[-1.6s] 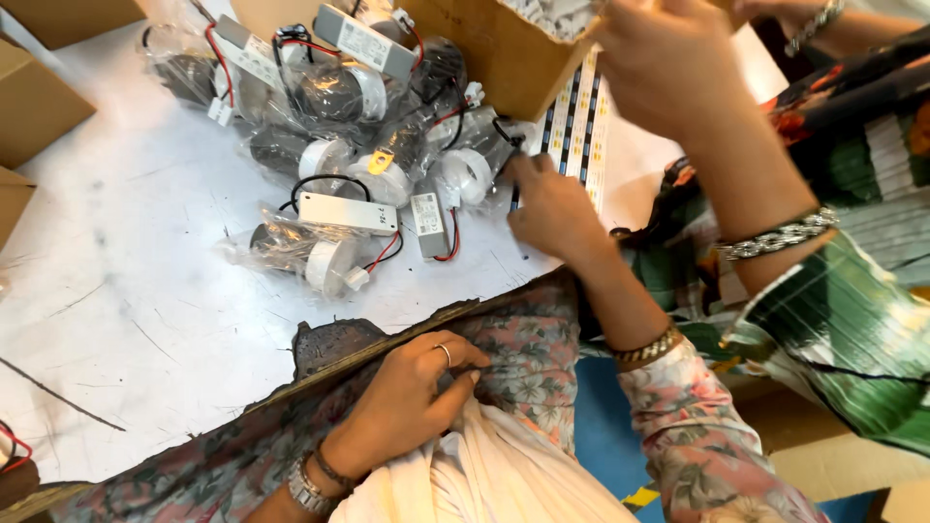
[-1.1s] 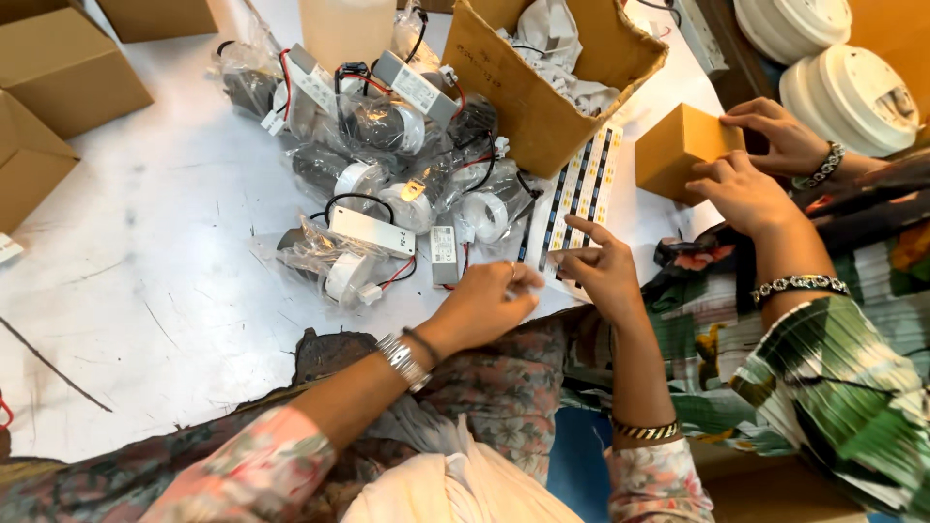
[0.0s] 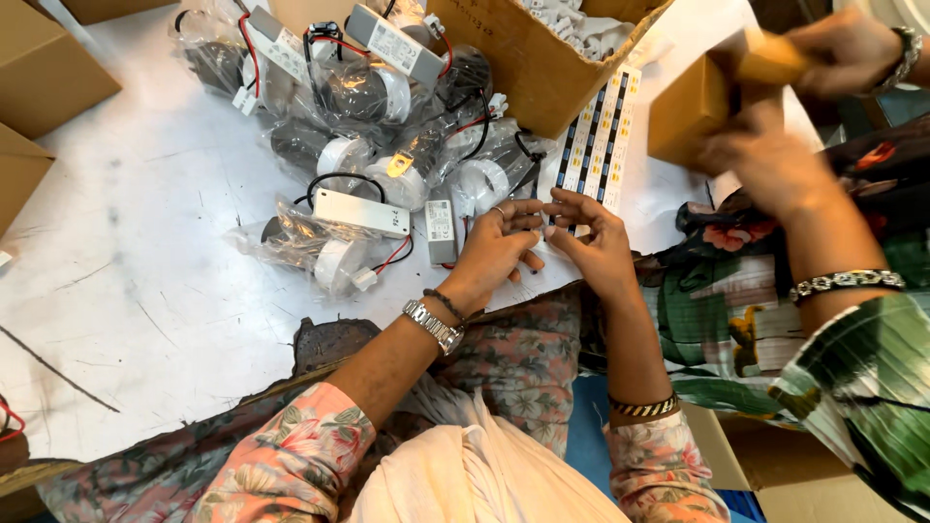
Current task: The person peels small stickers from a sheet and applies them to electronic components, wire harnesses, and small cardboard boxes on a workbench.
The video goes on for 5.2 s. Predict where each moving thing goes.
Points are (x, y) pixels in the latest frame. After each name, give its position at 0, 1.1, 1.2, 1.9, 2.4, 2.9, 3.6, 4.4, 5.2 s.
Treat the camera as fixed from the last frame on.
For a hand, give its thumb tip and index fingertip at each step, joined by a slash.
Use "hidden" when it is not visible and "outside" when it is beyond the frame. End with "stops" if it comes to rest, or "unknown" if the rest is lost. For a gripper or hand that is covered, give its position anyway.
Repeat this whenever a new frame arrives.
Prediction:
white printed sticker sheet: (593, 150) (533, 302) (510, 302) (421, 359) (421, 382) (403, 417) (374, 382) (400, 348) (407, 358)
left hand: (536, 235)/(540, 208) (532, 255)/(544, 237) (504, 264)/(518, 243) (380, 327)/(331, 243) (390, 323)/(388, 282) (405, 343)/(403, 284) (374, 345)/(378, 323) (396, 347)/(405, 314) (401, 338)/(404, 314)
right hand: (547, 233)/(554, 193) (484, 370)/(478, 342) (549, 298)/(567, 268) (442, 262)/(446, 205) (443, 309)/(439, 250) (430, 324)/(423, 292) (402, 332)/(401, 319) (421, 349)/(427, 332) (422, 343)/(423, 324)

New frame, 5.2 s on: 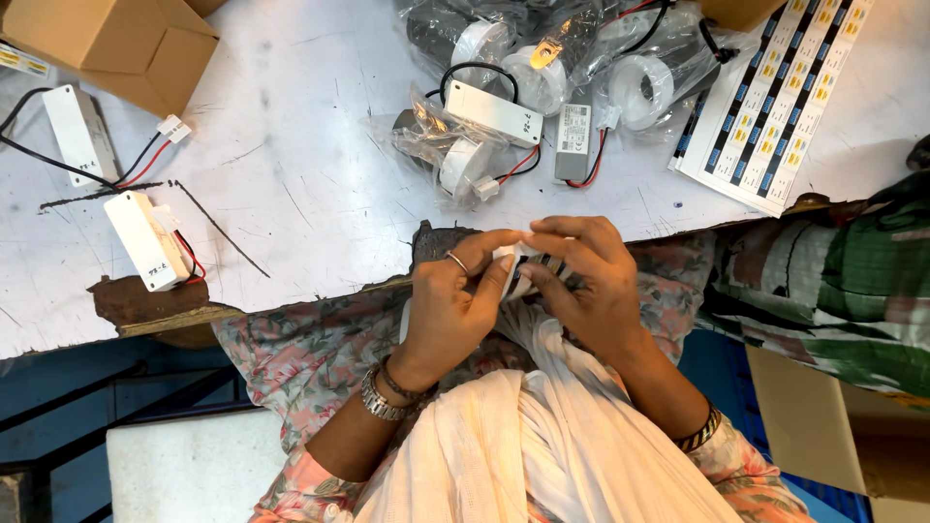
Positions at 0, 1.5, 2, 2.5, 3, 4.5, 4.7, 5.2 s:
white printed sticker sheet: (511, 279) (506, 277) (491, 288) (482, 301) (491, 322) (446, 318) (432, 337) (462, 321)
small black, white and yellow label sticker: hidden hidden hidden hidden hidden hidden (480, 254) (541, 241)
left hand: (507, 258)/(513, 233) (516, 274)/(519, 251) (487, 263)/(497, 254) (483, 269)/(489, 258) (489, 288)/(489, 272) (457, 274)/(460, 232) (451, 276)/(456, 227) (437, 261)/(456, 258)
right hand: (527, 268)/(532, 247) (550, 253)/(558, 217) (510, 270)/(523, 233) (505, 284)/(516, 252) (503, 287)/(504, 266) (508, 267)/(480, 252) (498, 282)/(471, 275) (573, 235)/(582, 220)

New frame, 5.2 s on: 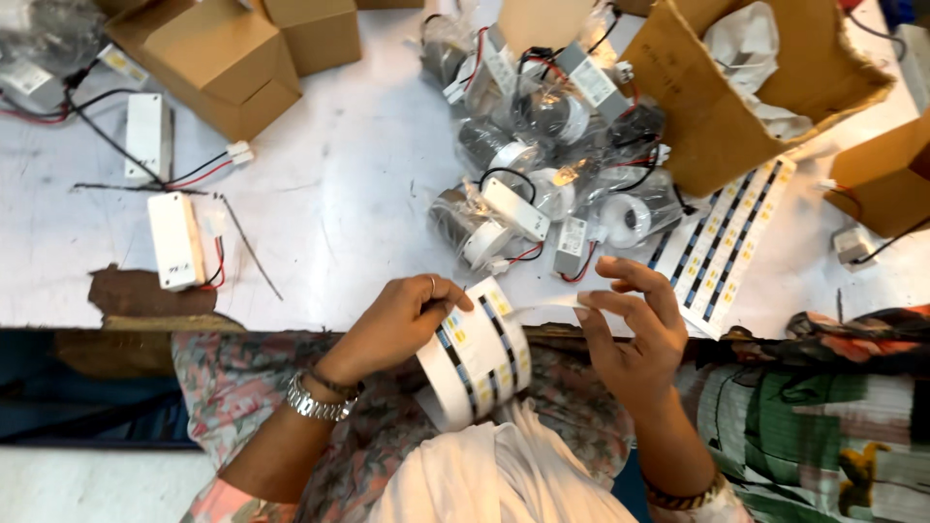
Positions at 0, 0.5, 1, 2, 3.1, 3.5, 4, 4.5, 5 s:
white printed sticker sheet: (477, 356) (505, 381) (546, 338) (501, 313) (583, 305) stops
small black, white and yellow label sticker: (549, 304) (631, 246) (864, 326) (666, 294) (685, 236) (701, 252) (693, 234) (539, 124) outside
bagged black spotlight wired to white driver: (487, 225) (487, 225) (487, 225) (487, 225) (487, 225) (525, 208) (384, 176) (341, 172) (341, 167)
left hand: (447, 308)/(464, 309) (508, 341)/(521, 311) (476, 354)/(483, 333) (512, 307)/(495, 265) (588, 381)/(606, 327) (552, 237)/(548, 195) (378, 211)/(393, 183) (346, 198)/(310, 169) (320, 176)/(296, 137)
right hand: (575, 304)/(586, 292) (565, 356)/(643, 271) (681, 337)/(818, 350) (580, 333)/(636, 313) (609, 301)/(693, 271) (608, 309)/(688, 278) (593, 287)/(683, 246) (422, 208)/(428, 149) (390, 161)/(411, 47)

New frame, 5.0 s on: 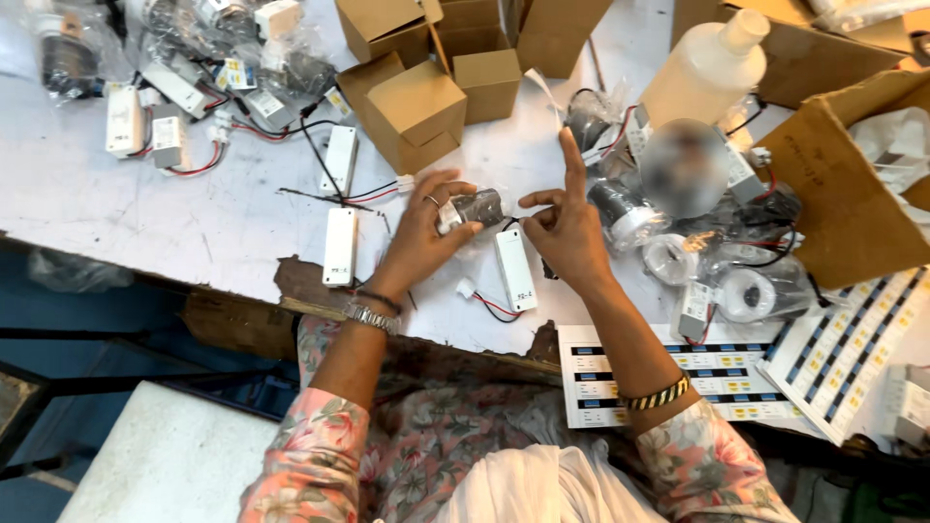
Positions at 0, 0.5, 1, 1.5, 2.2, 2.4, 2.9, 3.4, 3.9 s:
small black, white and yellow label sticker: (546, 97) (566, 224) (603, 323) (661, 277) (557, 330) (539, 330) (532, 325) (589, 312) (559, 321)
bagged black spotlight wired to white driver: (477, 218) (530, 240) (526, 265) (528, 267) (530, 265) (531, 265) (522, 268) stops
left hand: (473, 225)/(465, 192) (532, 218)/(531, 244) (531, 303)/(524, 292) (538, 331)/(543, 288) (494, 284)/(539, 292) (497, 280)/(538, 292) (519, 316)/(533, 295) (512, 325)/(532, 300) (510, 308)/(532, 295)
right hand: (528, 222)/(574, 138) (551, 244)/(583, 219) (532, 322)/(592, 311) (576, 342)/(659, 303) (579, 317)/(587, 316) (566, 318)/(575, 319) (556, 319)/(564, 318) (612, 308)/(623, 300) (591, 316)/(599, 313)

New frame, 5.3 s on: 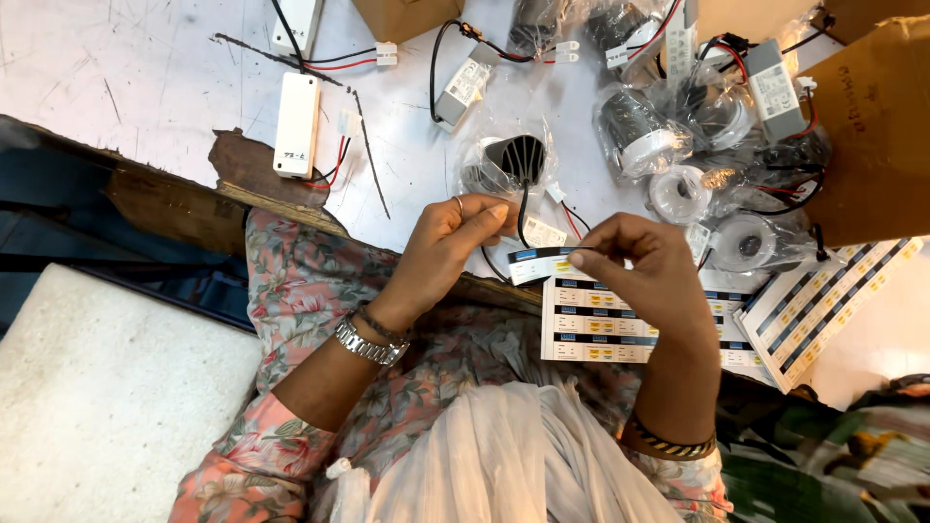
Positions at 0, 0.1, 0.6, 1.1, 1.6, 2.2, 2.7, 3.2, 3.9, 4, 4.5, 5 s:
small black, white and yellow label sticker: (543, 264) (531, 258) (513, 242) stops
left hand: (498, 212)/(518, 215) (503, 214)/(521, 218) (508, 249)/(521, 219) (510, 248)/(520, 220) (512, 238)/(520, 220) (513, 245)/(522, 224) (522, 253)/(529, 228) (525, 245)/(527, 230) (519, 251)/(523, 228) stops
right hand: (577, 257)/(586, 255) (565, 254)/(576, 252) (543, 239)/(556, 236) (542, 237)/(554, 234) (543, 234)/(553, 232) (541, 236)/(552, 235) stops

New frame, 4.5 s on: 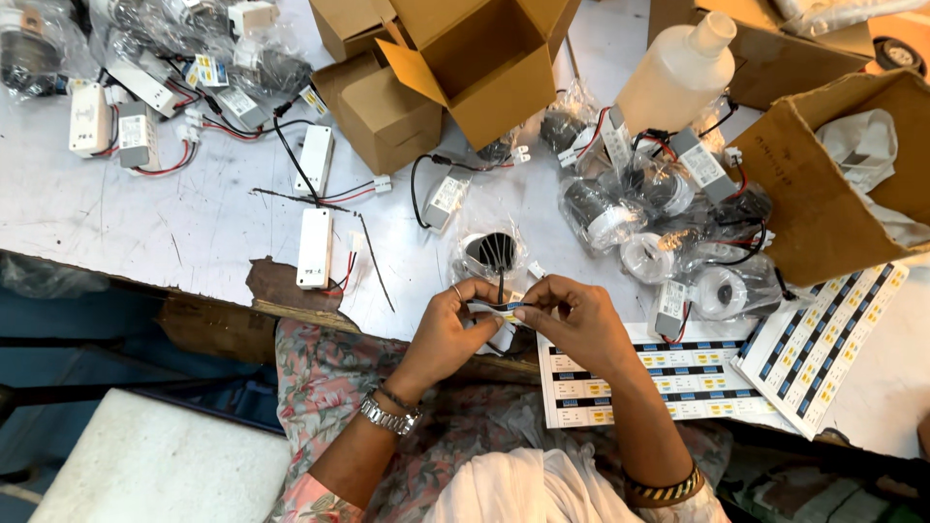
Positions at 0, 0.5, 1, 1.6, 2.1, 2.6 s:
left hand: (501, 319)/(504, 303) (500, 322)/(505, 305) (480, 309)/(474, 293) (495, 319)/(489, 306) (503, 315)/(499, 292) (501, 306)/(498, 284)
right hand: (519, 313)/(528, 309) (520, 313)/(526, 306) (523, 308)/(529, 303) (523, 302)/(529, 299) (521, 297)/(525, 292) (521, 297)/(523, 290)

